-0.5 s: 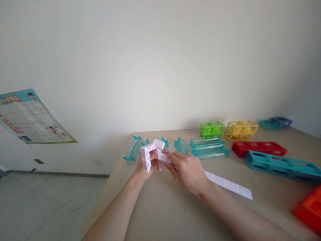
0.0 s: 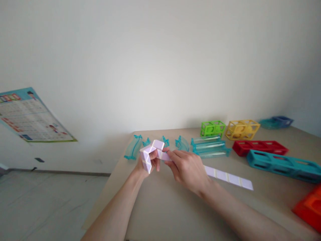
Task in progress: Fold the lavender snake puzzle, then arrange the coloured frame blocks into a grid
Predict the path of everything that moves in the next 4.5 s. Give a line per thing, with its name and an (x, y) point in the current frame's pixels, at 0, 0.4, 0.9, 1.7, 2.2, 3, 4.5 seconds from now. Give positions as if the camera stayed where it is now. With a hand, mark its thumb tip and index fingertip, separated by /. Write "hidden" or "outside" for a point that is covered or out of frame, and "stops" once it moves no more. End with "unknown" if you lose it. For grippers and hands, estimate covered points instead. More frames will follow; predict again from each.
left hand: (158, 150)/(162, 149) (162, 149)/(164, 150) (167, 155)/(166, 145) (162, 150)/(166, 146) (163, 151)/(166, 147) (156, 148)/(161, 153) (161, 150)/(166, 149)
right hand: (168, 161)/(169, 159) (169, 160)/(172, 163) (172, 154)/(174, 161) (169, 155)/(171, 164) (169, 154)/(169, 161) (169, 162)/(167, 160) (175, 152)/(169, 148)

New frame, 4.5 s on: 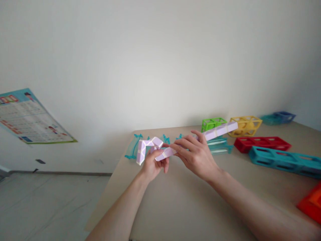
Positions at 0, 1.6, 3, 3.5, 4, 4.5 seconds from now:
lavender snake puzzle: (167, 153) (168, 148) (169, 149) (165, 159) (164, 161) (166, 152)
left hand: (162, 149)/(167, 148) (165, 149)/(163, 143) (165, 150)/(166, 147) (158, 159)/(159, 158) (160, 167)/(159, 162) (161, 149)/(163, 150)
right hand: (176, 150)/(170, 147) (170, 150)/(171, 160) (171, 154)/(171, 153) (171, 161)/(175, 162) (171, 164)/(173, 165) (170, 157)/(169, 153)

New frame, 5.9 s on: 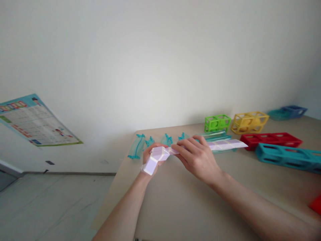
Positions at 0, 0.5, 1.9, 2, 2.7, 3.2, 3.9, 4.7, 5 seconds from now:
lavender snake puzzle: (170, 151) (171, 151) (169, 154) (169, 154) (169, 151) (169, 155) (169, 154) (167, 162) (168, 158)
left hand: (168, 154)/(166, 150) (164, 153)/(166, 148) (162, 150)/(163, 150) (161, 151)/(162, 150) (165, 150)/(164, 147) (164, 152)/(163, 150) (160, 151)/(162, 148) (157, 156)/(162, 158) (158, 152)/(162, 155)
right hand: (176, 151)/(173, 148) (176, 152)/(174, 148) (173, 158)/(169, 152) (173, 158)/(168, 151) (174, 155)/(172, 149) (174, 158)/(173, 156) (173, 157)/(173, 154) (178, 163)/(173, 163) (177, 160)/(174, 159)

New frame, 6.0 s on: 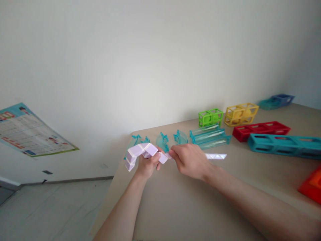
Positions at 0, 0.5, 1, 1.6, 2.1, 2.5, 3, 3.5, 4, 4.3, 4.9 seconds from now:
lavender snake puzzle: (163, 158) (162, 154) (161, 155) (160, 158) (159, 167) (159, 166) (162, 151) (162, 151) (161, 153) (160, 155) (161, 150)
left hand: (159, 153)/(160, 154) (146, 150)/(154, 143) (148, 153)/(153, 147) (150, 157)/(156, 154) (148, 167)/(153, 161) (149, 166)/(156, 157) (155, 149)/(157, 142) (157, 150)/(155, 139) (156, 152)/(155, 142) (155, 147)/(158, 143) (155, 141)/(154, 145)
right hand: (171, 152)/(176, 159) (166, 157)/(168, 152) (166, 160)/(164, 152) (168, 159)/(167, 156) (167, 166)/(166, 164) (167, 166)/(166, 165) (168, 154)/(170, 151) (166, 155)/(167, 152) (166, 158)/(166, 153) (165, 156)/(164, 153) (168, 152)/(164, 148)

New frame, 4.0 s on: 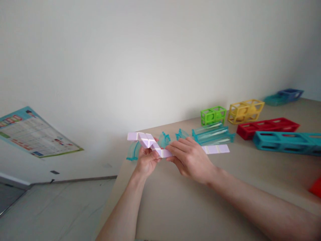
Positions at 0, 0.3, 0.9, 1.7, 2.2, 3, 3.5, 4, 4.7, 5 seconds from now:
lavender snake puzzle: (163, 153) (162, 154) (163, 150) (158, 165) (162, 151) (164, 151) (165, 146) (166, 147) (166, 138) (167, 138)
left hand: (158, 152)/(156, 141) (157, 147)/(159, 143) (156, 141)/(156, 145) (146, 161)/(153, 152) (155, 148)/(162, 152) (152, 144)/(160, 158) (152, 142)/(162, 155) (148, 141)/(155, 146) (149, 152)/(161, 140) (145, 147)/(156, 143)
right hand: (167, 158)/(168, 153) (167, 155)/(166, 153) (169, 151)/(166, 148) (170, 166)/(169, 167) (169, 156)/(172, 154) (169, 155)/(169, 150) (172, 148)/(171, 143) (178, 149)/(172, 142) (176, 143)/(174, 140) (169, 150)/(172, 147)

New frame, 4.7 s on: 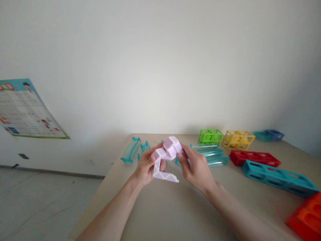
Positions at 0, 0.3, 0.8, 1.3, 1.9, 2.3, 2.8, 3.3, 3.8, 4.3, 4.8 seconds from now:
lavender snake puzzle: (171, 147) (171, 147) (164, 158) (161, 160) (155, 159) (157, 162) (162, 170) (162, 173) (164, 171) (164, 166) (164, 162)
left hand: (154, 156)/(165, 147) (149, 151)/(160, 149) (149, 152)/(167, 148) (147, 154)/(165, 147) (140, 154)/(159, 144) (143, 156)/(160, 151) (165, 176)/(163, 173) (157, 173)/(162, 173) (164, 167)/(166, 160) (168, 171)/(166, 165) (168, 164)/(163, 167)
right hand: (179, 154)/(177, 151) (171, 160)/(173, 157) (165, 168)/(162, 181) (171, 165)/(163, 176) (164, 174)/(167, 171) (171, 171)/(173, 172) (173, 175)/(172, 172) (171, 179)/(168, 165) (175, 170)/(170, 165) (177, 168)/(171, 163) (174, 162)/(171, 159)

